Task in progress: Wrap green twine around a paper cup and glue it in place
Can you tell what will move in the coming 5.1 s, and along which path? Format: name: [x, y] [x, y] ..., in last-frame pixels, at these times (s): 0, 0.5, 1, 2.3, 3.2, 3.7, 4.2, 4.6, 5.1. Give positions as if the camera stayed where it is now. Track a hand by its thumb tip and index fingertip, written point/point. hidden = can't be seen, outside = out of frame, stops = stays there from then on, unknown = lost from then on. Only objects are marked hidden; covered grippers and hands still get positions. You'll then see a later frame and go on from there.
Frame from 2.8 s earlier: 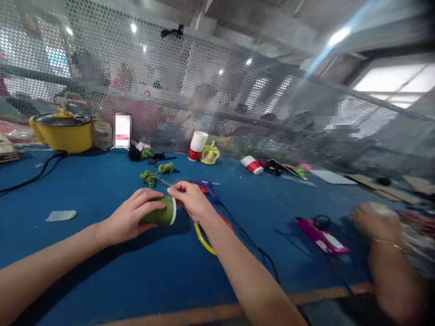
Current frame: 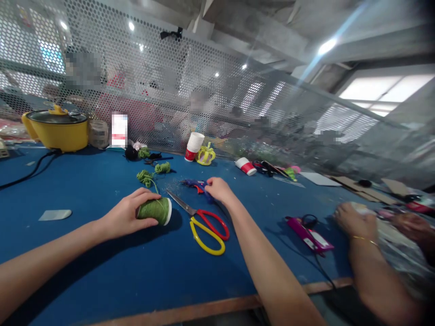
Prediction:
paper cup wrapped in green twine: [154, 211] [151, 204] [149, 202] [149, 200] [150, 201] [151, 205] [150, 202] [148, 198] [147, 196]
blue hot glue gun: [200, 187] [200, 181] [192, 191] [190, 198] [190, 196] [188, 193] [189, 195] [189, 196] [187, 199]
left hand: [157, 220]/[161, 199] [152, 213]/[158, 194] [151, 210]/[156, 192] [150, 207]/[153, 189] [151, 210]/[154, 190] [152, 213]/[157, 193] [152, 209]/[154, 190] [151, 205]/[152, 188] [149, 202]/[150, 185]
right hand: [205, 186]/[205, 185] [195, 191]/[197, 191] [184, 198]/[189, 210] [184, 209]/[192, 217] [183, 205]/[190, 213] [181, 203]/[187, 211] [182, 204]/[187, 210] [182, 205]/[187, 213] [182, 209]/[187, 218]

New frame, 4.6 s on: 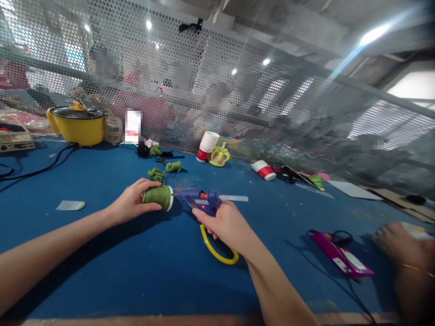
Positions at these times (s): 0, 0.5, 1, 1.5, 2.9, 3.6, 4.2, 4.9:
paper cup wrapped in green twine: [158, 197] [156, 195] [158, 197] [162, 202] [166, 208] [167, 213] [166, 209] [168, 209]
blue hot glue gun: [202, 199] [199, 202] [203, 198] [201, 195] [211, 186] stops
left hand: [160, 204]/[162, 187] [159, 201]/[160, 184] [161, 207]/[163, 187] [160, 211]/[167, 191] [163, 220]/[173, 200] [162, 222]/[175, 206] [167, 221]/[172, 195] [167, 224]/[172, 197]
right hand: [194, 208]/[198, 217] [193, 213]/[198, 222] [195, 206]/[198, 216] [194, 204]/[199, 211] [172, 172]/[168, 198] [158, 195]/[167, 198] [181, 177]/[185, 175] [179, 182]/[180, 180]

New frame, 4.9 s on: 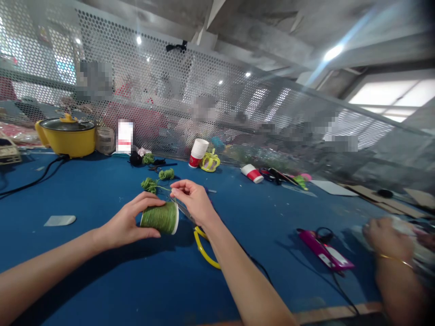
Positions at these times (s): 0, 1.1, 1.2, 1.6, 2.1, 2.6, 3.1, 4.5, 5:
paper cup wrapped in green twine: [160, 217] [158, 210] [155, 206] [157, 209] [157, 212] [158, 219] [159, 226] [154, 212] [154, 212]
blue hot glue gun: [199, 192] [199, 192] [199, 192] [199, 192] [199, 192] [199, 192] [199, 192] [196, 201] [194, 203]
left hand: [160, 232]/[165, 205] [159, 225]/[162, 198] [158, 219]/[159, 194] [159, 225]/[161, 194] [159, 222]/[160, 194] [158, 230]/[162, 194] [158, 237]/[167, 204] [151, 220]/[160, 203] [151, 220]/[160, 204]
right hand: [171, 190]/[171, 187] [176, 190]/[177, 194] [179, 187]/[178, 200] [162, 204]/[162, 207] [176, 192]/[170, 203] [172, 180]/[163, 199] [143, 175]/[145, 198] [189, 210]/[192, 221] [188, 212]/[193, 223]

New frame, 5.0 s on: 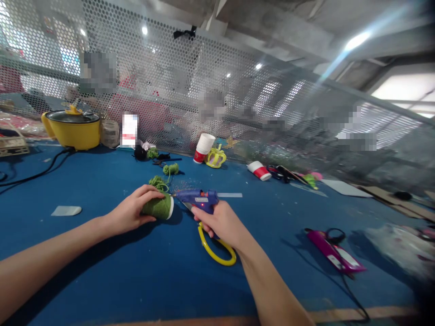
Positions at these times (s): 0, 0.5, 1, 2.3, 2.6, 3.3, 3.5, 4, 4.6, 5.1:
blue hot glue gun: [201, 198] [202, 201] [202, 204] [202, 200] [203, 200] [204, 203] [204, 204] [202, 197] [213, 181] [206, 188]
left hand: [155, 214]/[165, 198] [156, 214]/[164, 196] [157, 211]/[161, 192] [156, 214]/[165, 197] [157, 214]/[165, 195] [157, 209]/[160, 188] [157, 210]/[161, 190] [156, 212]/[165, 195] stops

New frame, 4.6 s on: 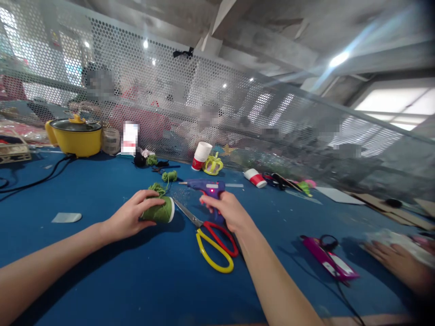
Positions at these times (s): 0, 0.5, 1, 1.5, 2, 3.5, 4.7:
paper cup wrapped in green twine: [158, 210] [158, 209] [162, 218] [162, 217] [163, 220] [165, 219] [163, 215]
blue hot glue gun: [210, 188] [203, 195] [207, 198] stops
loose bundle of green twine: [157, 188] [157, 188] [155, 188] [158, 191] [158, 191] [171, 198] [169, 199]
left hand: [154, 218]/[164, 202] [154, 218]/[164, 201] [155, 225]/[170, 211] [158, 228]/[168, 201] [159, 233]/[168, 207] [161, 234]/[167, 206] [160, 230]/[165, 204]
right hand: [201, 195]/[203, 201] [199, 192]/[207, 202] [158, 195]/[158, 203] [173, 188]/[176, 191] [172, 190]/[169, 210] [173, 190]/[174, 197] [168, 192]/[170, 198]

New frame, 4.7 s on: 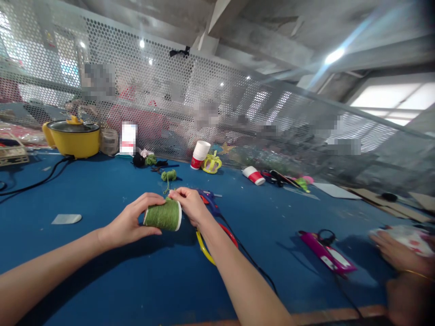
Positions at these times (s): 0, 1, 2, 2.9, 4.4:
paper cup wrapped in green twine: [163, 215] [156, 204] [157, 217] [161, 233] [161, 228]
loose bundle of green twine: [169, 198] hidden [168, 200] [149, 191] [154, 172]
left hand: [161, 229]/[165, 203] [156, 215]/[158, 194] [160, 229]/[161, 205] [159, 248]/[166, 217] [161, 241]/[169, 205]
right hand: [167, 191]/[170, 198] [174, 189]/[175, 204] [182, 187]/[172, 195] [161, 171]/[151, 185] [159, 172]/[150, 196]

